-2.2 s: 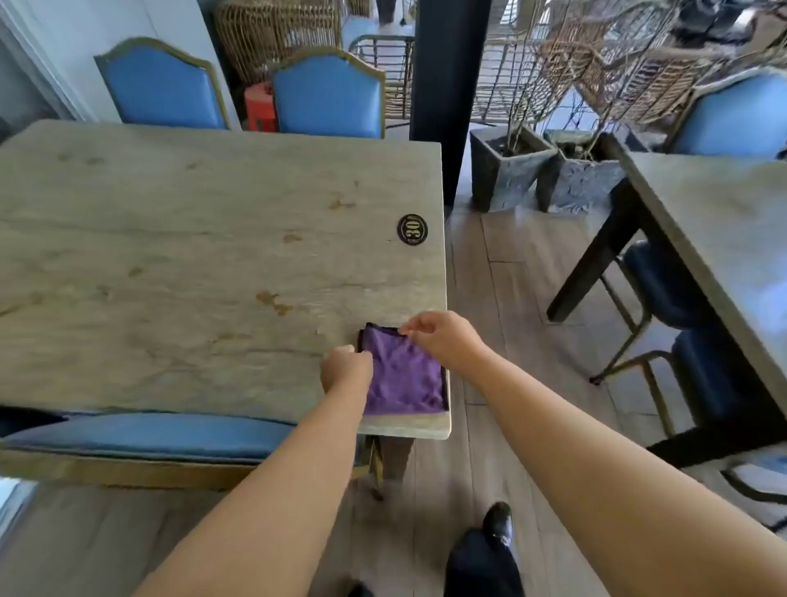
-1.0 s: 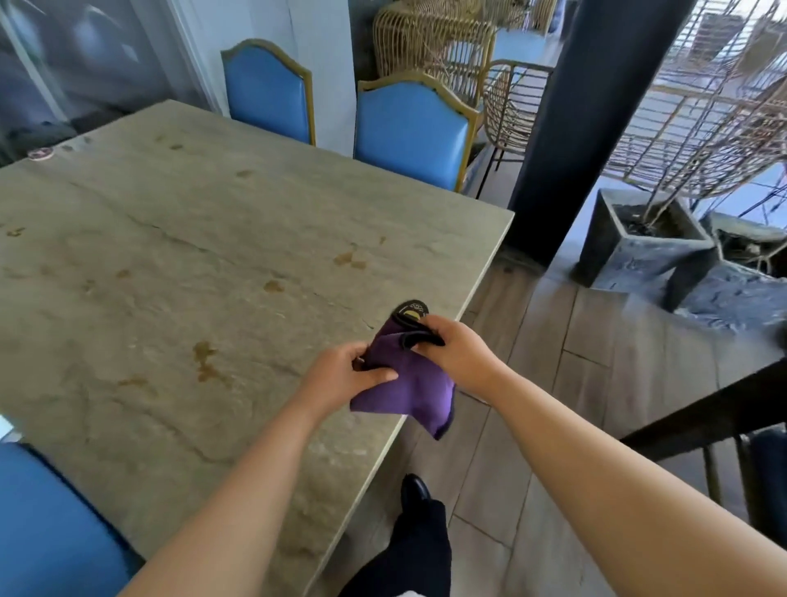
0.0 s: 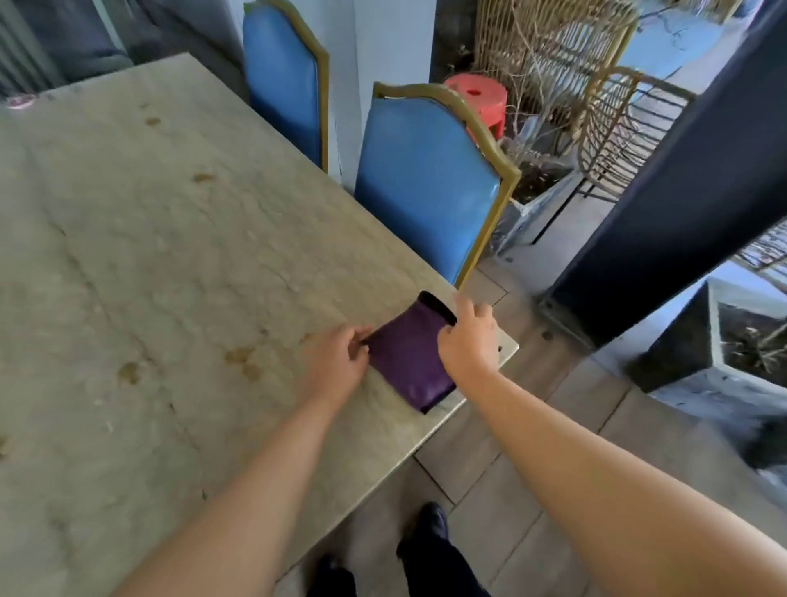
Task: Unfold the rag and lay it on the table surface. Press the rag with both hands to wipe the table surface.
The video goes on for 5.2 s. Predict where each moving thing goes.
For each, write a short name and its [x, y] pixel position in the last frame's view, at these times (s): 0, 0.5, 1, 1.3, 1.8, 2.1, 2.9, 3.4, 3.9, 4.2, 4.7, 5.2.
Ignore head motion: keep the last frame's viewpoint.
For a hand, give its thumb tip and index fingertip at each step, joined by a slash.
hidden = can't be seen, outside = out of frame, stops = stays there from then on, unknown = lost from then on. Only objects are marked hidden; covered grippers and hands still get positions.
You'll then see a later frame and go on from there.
purple rag with black trim: [412, 352] [414, 291] [351, 320] [260, 372] [225, 366] [308, 316] [364, 391] [447, 343] [425, 302] [352, 292] [277, 287] [285, 290]
left hand: [365, 352]/[369, 333] [341, 370]/[324, 347] [220, 406]/[187, 391] [205, 414]/[186, 389] [198, 420]/[163, 392] [204, 416]/[167, 386] [292, 405]/[269, 373] [372, 383]/[340, 351] [320, 329]/[295, 313] [299, 321]/[269, 306] [280, 313]/[238, 314] [283, 310]/[240, 310]
right hand: [450, 326]/[455, 297] [377, 298]/[402, 265] [328, 345]/[322, 309] [251, 412]/[216, 391] [200, 417]/[175, 382] [290, 355]/[279, 316] [331, 434]/[323, 392] [411, 357]/[420, 322] [387, 316]/[400, 280] [353, 327]/[321, 303] [283, 322]/[246, 308] [293, 328]/[259, 311]

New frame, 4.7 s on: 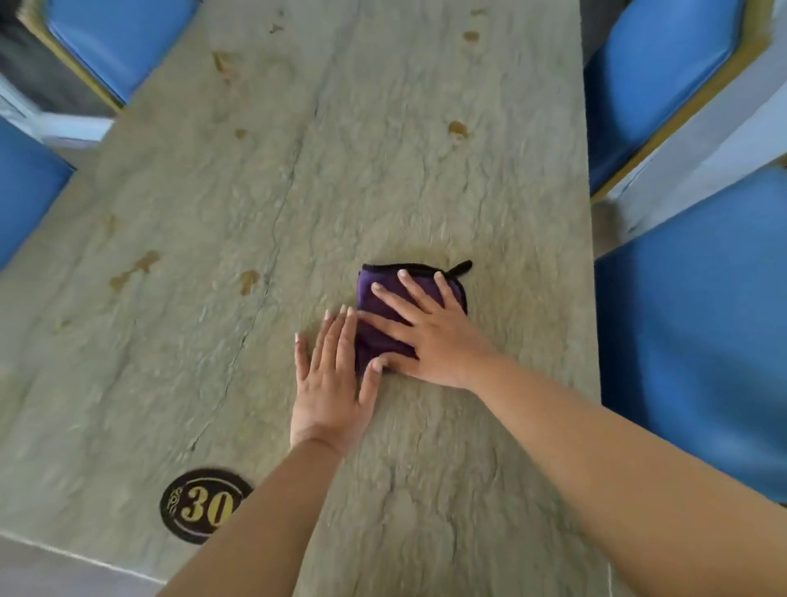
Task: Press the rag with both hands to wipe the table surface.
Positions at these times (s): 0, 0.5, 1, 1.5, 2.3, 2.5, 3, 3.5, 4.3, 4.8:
purple rag with black trim: [407, 315] [410, 327] [502, 431] [532, 400] [512, 485] [481, 370] [547, 482] [525, 400] [518, 253] [498, 251]
left hand: [376, 355]/[350, 312] [380, 357]/[353, 311] [388, 371]/[367, 323] [437, 426]/[421, 372] [570, 513]/[549, 435] [532, 368]/[496, 320] [597, 488]/[560, 425] [578, 402]/[537, 356] [556, 241]/[516, 219] [522, 224]/[478, 213]
right hand: [378, 356]/[363, 310] [380, 374]/[370, 324] [450, 463]/[462, 403] [490, 422]/[502, 368] [614, 445]/[574, 395] [622, 428]/[574, 389] [591, 377]/[560, 344] [558, 279]/[529, 246] [518, 196]/[488, 164] [522, 191]/[494, 157]

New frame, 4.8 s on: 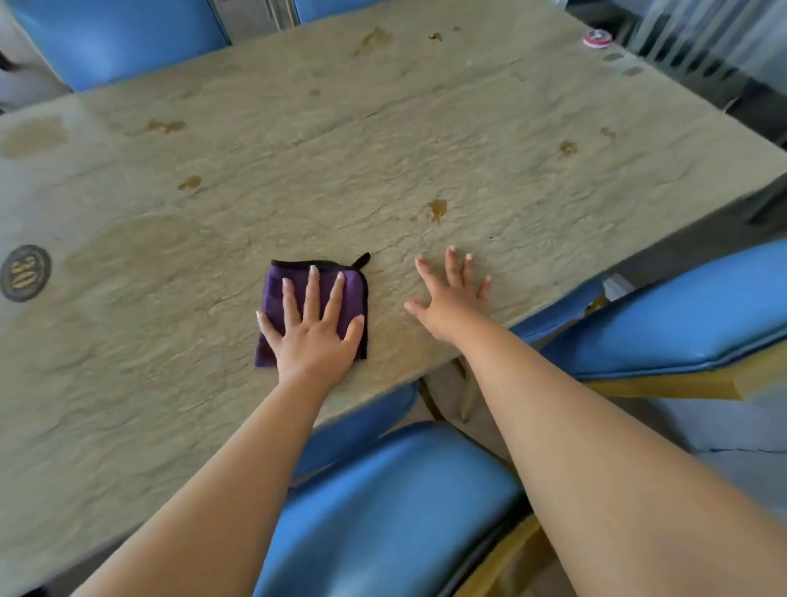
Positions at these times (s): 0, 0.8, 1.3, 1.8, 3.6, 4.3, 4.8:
purple rag with black trim: [314, 314] [386, 263] [378, 209] [382, 213] [424, 319] [535, 275] [531, 192]
left hand: [360, 316]/[341, 276] [429, 273]/[413, 233] [418, 199]/[390, 177] [416, 201]/[385, 180] [332, 261]/[296, 285] [475, 251]/[453, 227] [503, 200]/[471, 192]
right hand: [408, 298]/[422, 253] [464, 215]/[466, 193] [485, 214]/[464, 191] [510, 199]/[491, 184] [421, 360]/[380, 322] [533, 314]/[494, 272] [514, 220]/[492, 186]

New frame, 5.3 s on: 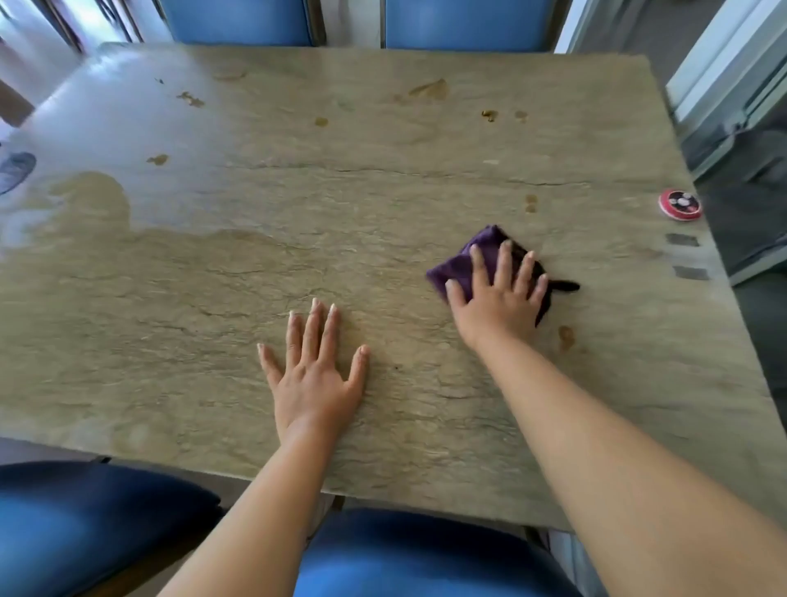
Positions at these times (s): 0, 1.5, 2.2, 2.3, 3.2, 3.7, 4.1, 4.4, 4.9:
purple rag with black trim: [489, 276] [628, 461] [624, 398] [606, 354] [508, 240] [375, 250] [352, 360] [370, 323] [296, 325]
left hand: [361, 346]/[330, 304] [598, 413]/[595, 369] [648, 439]/[681, 393] [624, 387]/[658, 345] [543, 249]/[525, 209] [409, 253]/[383, 222] [368, 384]/[375, 332] [405, 333]/[387, 288] [319, 336]/[310, 289]
right hand: [449, 282]/[476, 249] [647, 457]/[629, 409] [707, 365]/[683, 336] [691, 347]/[672, 316] [600, 262]/[615, 243] [477, 315]/[484, 281] [480, 315]/[484, 285] [481, 325]/[481, 293] [402, 344]/[404, 306]

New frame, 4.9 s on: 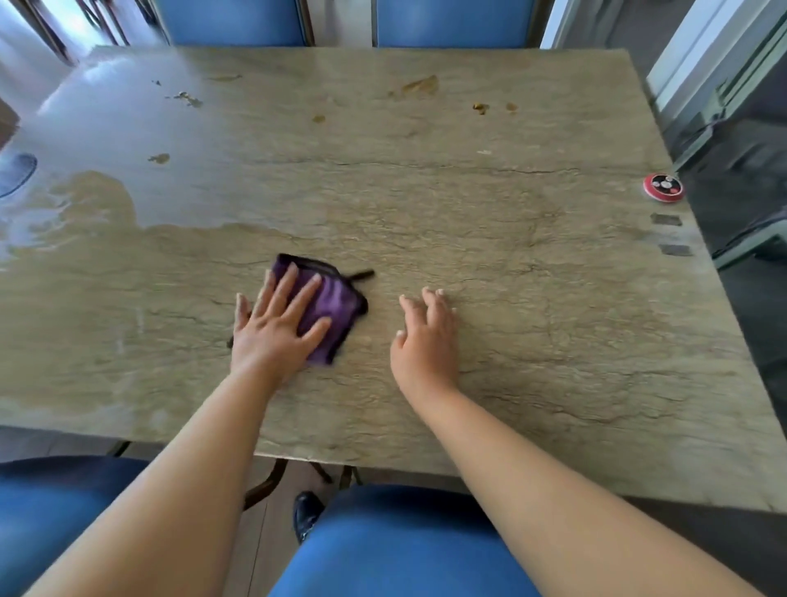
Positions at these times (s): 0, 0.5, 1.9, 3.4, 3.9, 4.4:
purple rag with black trim: [305, 310] [268, 287] [426, 357] [670, 315] [564, 227] [543, 300]
left hand: [327, 320]/[316, 276] [277, 308]/[294, 267] [355, 297]/[339, 270] [555, 335]/[539, 286] [548, 331]/[509, 273] [496, 309]/[478, 269]
right hand: [407, 325]/[407, 289] [375, 302]/[381, 278] [395, 373]/[405, 321] [615, 289]/[676, 277] [544, 227]/[547, 197] [507, 302]/[524, 266]

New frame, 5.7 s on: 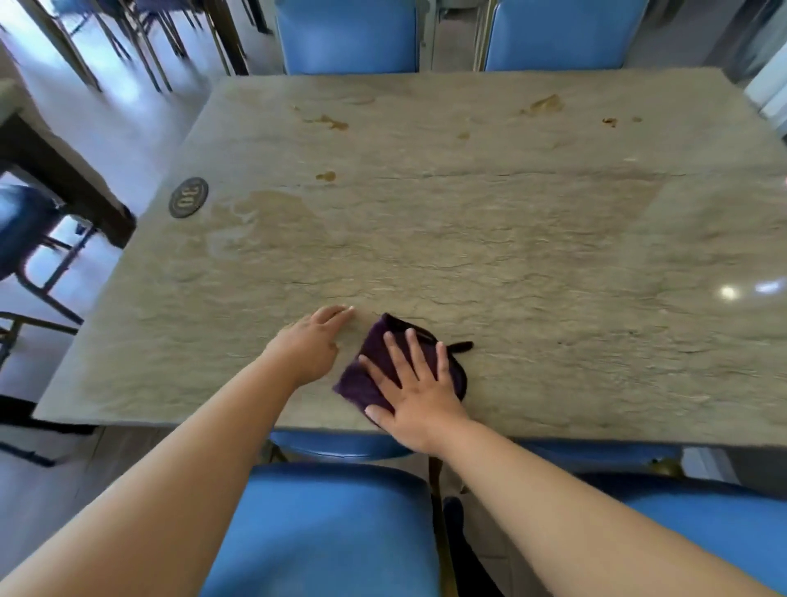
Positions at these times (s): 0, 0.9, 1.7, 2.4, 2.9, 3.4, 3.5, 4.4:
purple rag with black trim: [401, 370] [355, 340] [290, 237] [254, 234] [203, 225] [244, 175] [224, 184] [379, 172]
left hand: [336, 342]/[351, 300] [232, 333]/[240, 289] [207, 229]/[226, 206] [247, 259]/[278, 241] [193, 254]/[226, 229] [236, 199]/[265, 180] [206, 207]/[237, 198] [371, 196]/[399, 178]
right hand: [367, 404]/[365, 354] [311, 337]/[351, 303] [254, 230]/[293, 212] [276, 280]/[306, 270] [275, 278]/[308, 267] [265, 212]/[291, 204] [266, 216]/[291, 206] [337, 245]/[368, 244]

